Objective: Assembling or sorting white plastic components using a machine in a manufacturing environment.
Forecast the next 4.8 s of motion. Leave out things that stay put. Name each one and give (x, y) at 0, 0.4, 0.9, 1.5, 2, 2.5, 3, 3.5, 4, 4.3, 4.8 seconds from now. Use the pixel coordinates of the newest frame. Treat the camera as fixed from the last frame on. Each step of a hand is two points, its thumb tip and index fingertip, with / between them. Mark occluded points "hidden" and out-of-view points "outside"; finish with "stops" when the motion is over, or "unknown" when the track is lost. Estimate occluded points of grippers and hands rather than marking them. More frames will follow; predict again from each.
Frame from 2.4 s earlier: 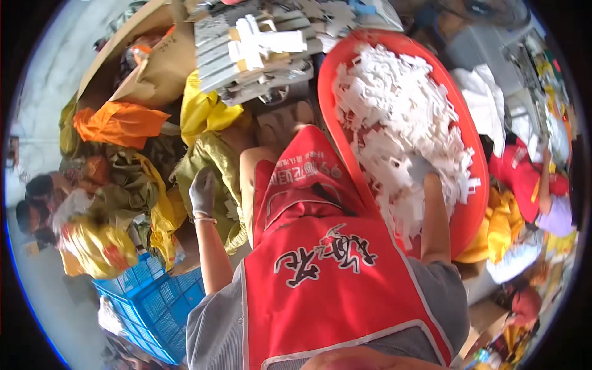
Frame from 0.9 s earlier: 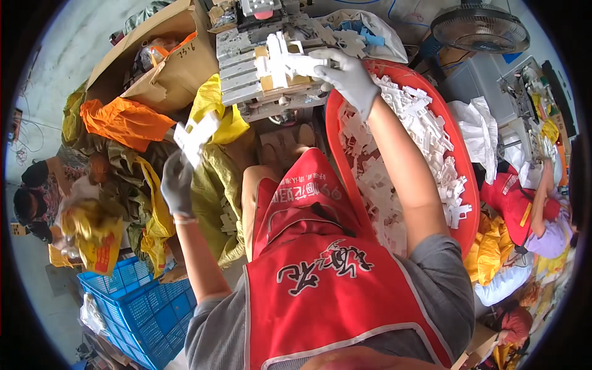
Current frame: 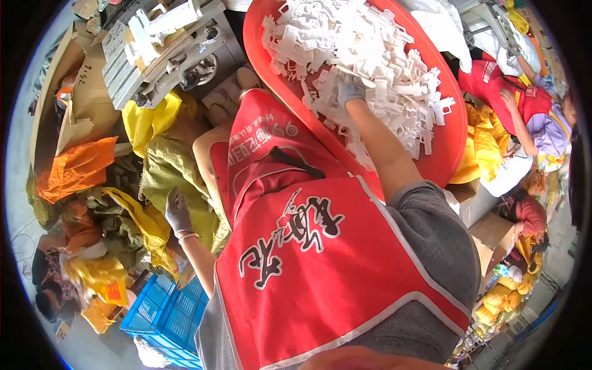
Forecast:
white plastic toy gun shell: (157, 30) (157, 30) (157, 30) (157, 30) (122, 50) (147, 190) hidden hidden hidden hidden hidden
white plastic toy gun shell: hidden hidden (353, 72) (344, 73) outside (156, 29) stops
white plastic toy gun shell: hidden hidden hidden hidden hidden hidden hidden hidden hidden (341, 62) (333, 39)
left hand: (179, 195)/(175, 188) (184, 196)/(180, 189) (165, 174)/(161, 168) (123, 85)/(115, 71) (117, 88)/(106, 80) (156, 210)/(152, 206) (171, 207)/(168, 204) (178, 196)/(176, 190) (151, 168)/(150, 161) (114, 127)/(111, 117) (138, 61)/(131, 47)
right hand: (340, 88)/(337, 77) (346, 97)/(338, 85) (357, 88)/(358, 77) (367, 83)/(359, 70) (290, 1)/outside (194, 10)/(185, 3) (313, 99)/(308, 88) (310, 90)/(310, 75) (353, 86)/(358, 74) (359, 75)/(361, 64) (358, 52)/(354, 38)

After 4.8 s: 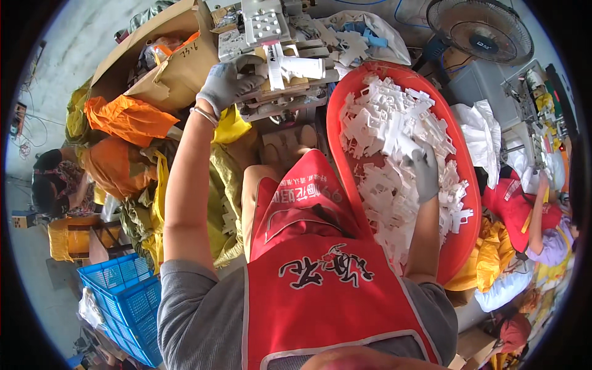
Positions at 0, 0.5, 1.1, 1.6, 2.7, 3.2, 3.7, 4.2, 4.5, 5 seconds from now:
white plastic toy gun shell: (288, 68) (188, 128) hidden hidden hidden hidden hidden hidden hidden hidden
white plastic toy gun shell: (398, 137) (285, 62) (283, 69) (283, 69) (283, 69) (283, 69) (225, 97) (197, 175) (223, 209) hidden
white plastic toy gun shell: hidden hidden hidden hidden (358, 174) (383, 145) (299, 59) (283, 62) (286, 67) (286, 67)
left hand: (259, 78)/(258, 63) (186, 154)/(180, 145) (204, 217)/(200, 211) (226, 197)/(225, 190) (227, 180)/(227, 172) (251, 78)/(248, 61) (212, 124)/(202, 111) (193, 194)/(188, 187) (201, 206)/(199, 200) (219, 202)/(218, 194)
right hand: (412, 153)/(413, 141) (321, 67)/(315, 58) (377, 113)/(370, 97) (377, 205)/(382, 189) (358, 185)/(361, 168) (383, 164)/(388, 146) (322, 77)/(317, 56) (326, 82)/(323, 60) (369, 171)/(370, 159) (362, 160)/(365, 152)

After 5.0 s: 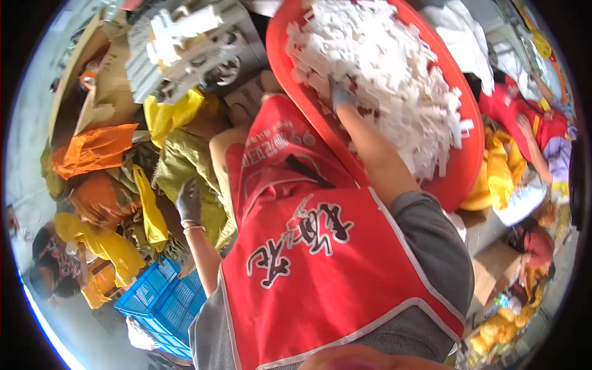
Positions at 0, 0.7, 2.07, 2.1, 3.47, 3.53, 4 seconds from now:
white plastic toy gun shell: (179, 32) (179, 32) (180, 181) (187, 183) hidden hidden hidden
white plastic toy gun shell: hidden (358, 103) (172, 39) stops
left hand: (196, 187)/(194, 180) (153, 131)/(149, 121) (174, 201)/(168, 198) (176, 202)/(171, 199) (186, 160)/(180, 153) (178, 156)/(171, 148) (155, 80)/(143, 65)
right hand: (333, 90)/(333, 80) (370, 116)/(370, 100) (236, 19)/outside (258, 21)/(246, 0) (373, 108)/(370, 93) (372, 102)/(368, 90) (369, 74)/(367, 60)

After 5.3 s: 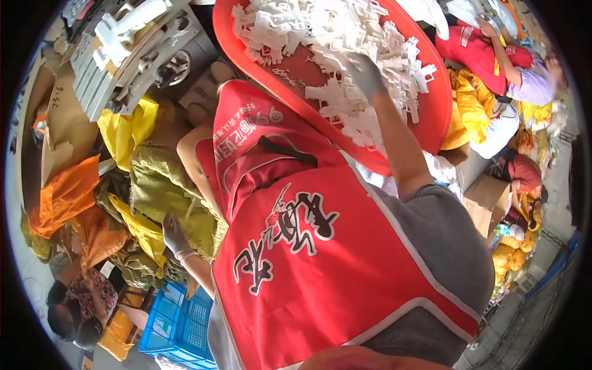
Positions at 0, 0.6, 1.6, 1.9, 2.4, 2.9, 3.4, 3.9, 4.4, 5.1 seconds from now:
white plastic toy gun shell: (125, 33) (125, 33) (125, 33) (125, 33) (118, 36) (102, 176) (163, 198) hidden hidden hidden
white plastic toy gun shell: hidden hidden (315, 34) (315, 62) (301, 10) (114, 37) (118, 41) stops
white plastic toy gun shell: hidden hidden hidden hidden hidden hidden hidden hidden (313, 55) (300, 42)
left hand: (171, 219)/(165, 214) (179, 195)/(175, 188) (178, 203)/(168, 199) (148, 189)/(143, 182) (106, 69)/(97, 57) (116, 199)/(108, 194) (164, 221)/(161, 220) (174, 211)/(169, 207) (178, 203)/(173, 198) (94, 88)/(82, 78)
right hand: (347, 64)/(346, 54) (345, 116)/(341, 108) (334, 38)/(327, 32) (336, 71)/(331, 58) (325, 26)/(317, 9) (160, 11)/(139, 5) (261, 4)/outside (297, 51)/(298, 39) (326, 55)/(324, 49) (327, 53)/(321, 39)

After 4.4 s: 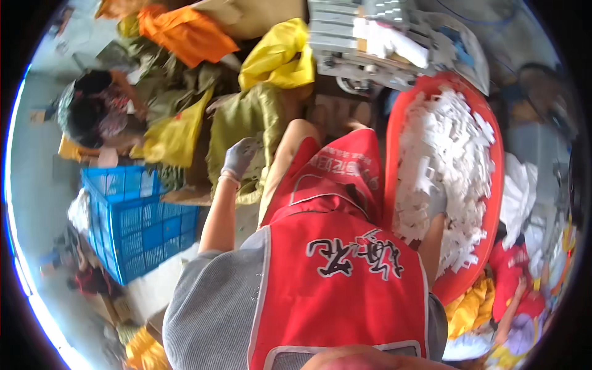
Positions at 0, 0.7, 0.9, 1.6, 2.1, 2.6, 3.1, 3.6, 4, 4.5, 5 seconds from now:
white plastic toy gun shell: (388, 42) (388, 42) (391, 34) (235, 108) hidden hidden hidden hidden hidden hidden hidden
white plastic toy gun shell: (425, 177) (434, 164) (455, 144) (390, 38) (390, 40) (390, 40) (390, 40) (390, 40) (355, 30) (230, 115) hidden
white plastic toy gun shell: hidden hidden hidden hidden hidden hidden (427, 182) (432, 166) (444, 87) (389, 38) (387, 37)
left hand: (254, 146)/(254, 140) (341, 32)/(343, 17) (356, 35)/(356, 21) (223, 129)/(221, 122) (232, 141)/(231, 138) (249, 146)/(249, 141) (272, 109)/(274, 100) (347, 36)/(351, 20) (313, 39)/(312, 23) (220, 133)/(218, 128) (243, 144)/(244, 139)
right hand: (430, 186)/(433, 180) (437, 187)/(443, 175) (458, 167)/(461, 155) (418, 60)/(415, 40) (410, 184)/(416, 177) (415, 167)/(426, 164) (410, 193)/(417, 185) (430, 185)/(435, 177) (453, 125)/(456, 107) (413, 56)/(409, 40) (408, 167)/(413, 161)

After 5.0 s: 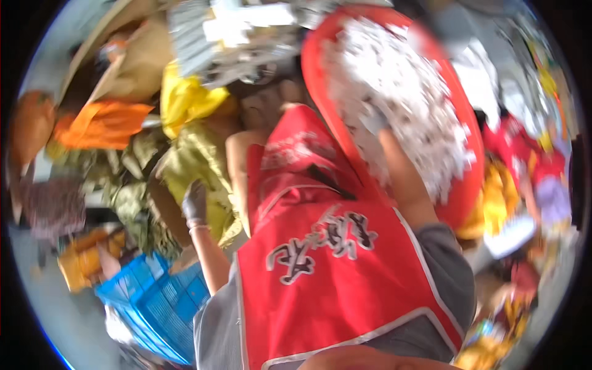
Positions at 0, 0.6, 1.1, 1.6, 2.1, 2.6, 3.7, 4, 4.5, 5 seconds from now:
white plastic toy gun shell: hidden hidden hidden hidden (350, 103) (366, 91) (253, 19) stops
left hand: (202, 185)/(201, 179) (224, 178)/(221, 173) (220, 181)/(219, 176) (216, 183)/(213, 177) (198, 144)/(197, 134) (224, 38)/(222, 21) (209, 188)/(206, 182) (219, 182)/(217, 176) (227, 175)/(223, 170) (184, 116)/(180, 105)
right hand: (359, 114)/(362, 106) (352, 96)/(348, 99) (331, 108)/(341, 102) (343, 83)/(340, 76) (362, 109)/(357, 97) (381, 104)/(375, 96) (354, 104)/(358, 94) (361, 114)/(371, 112) (347, 120)/(346, 104) (350, 126)/(352, 111)

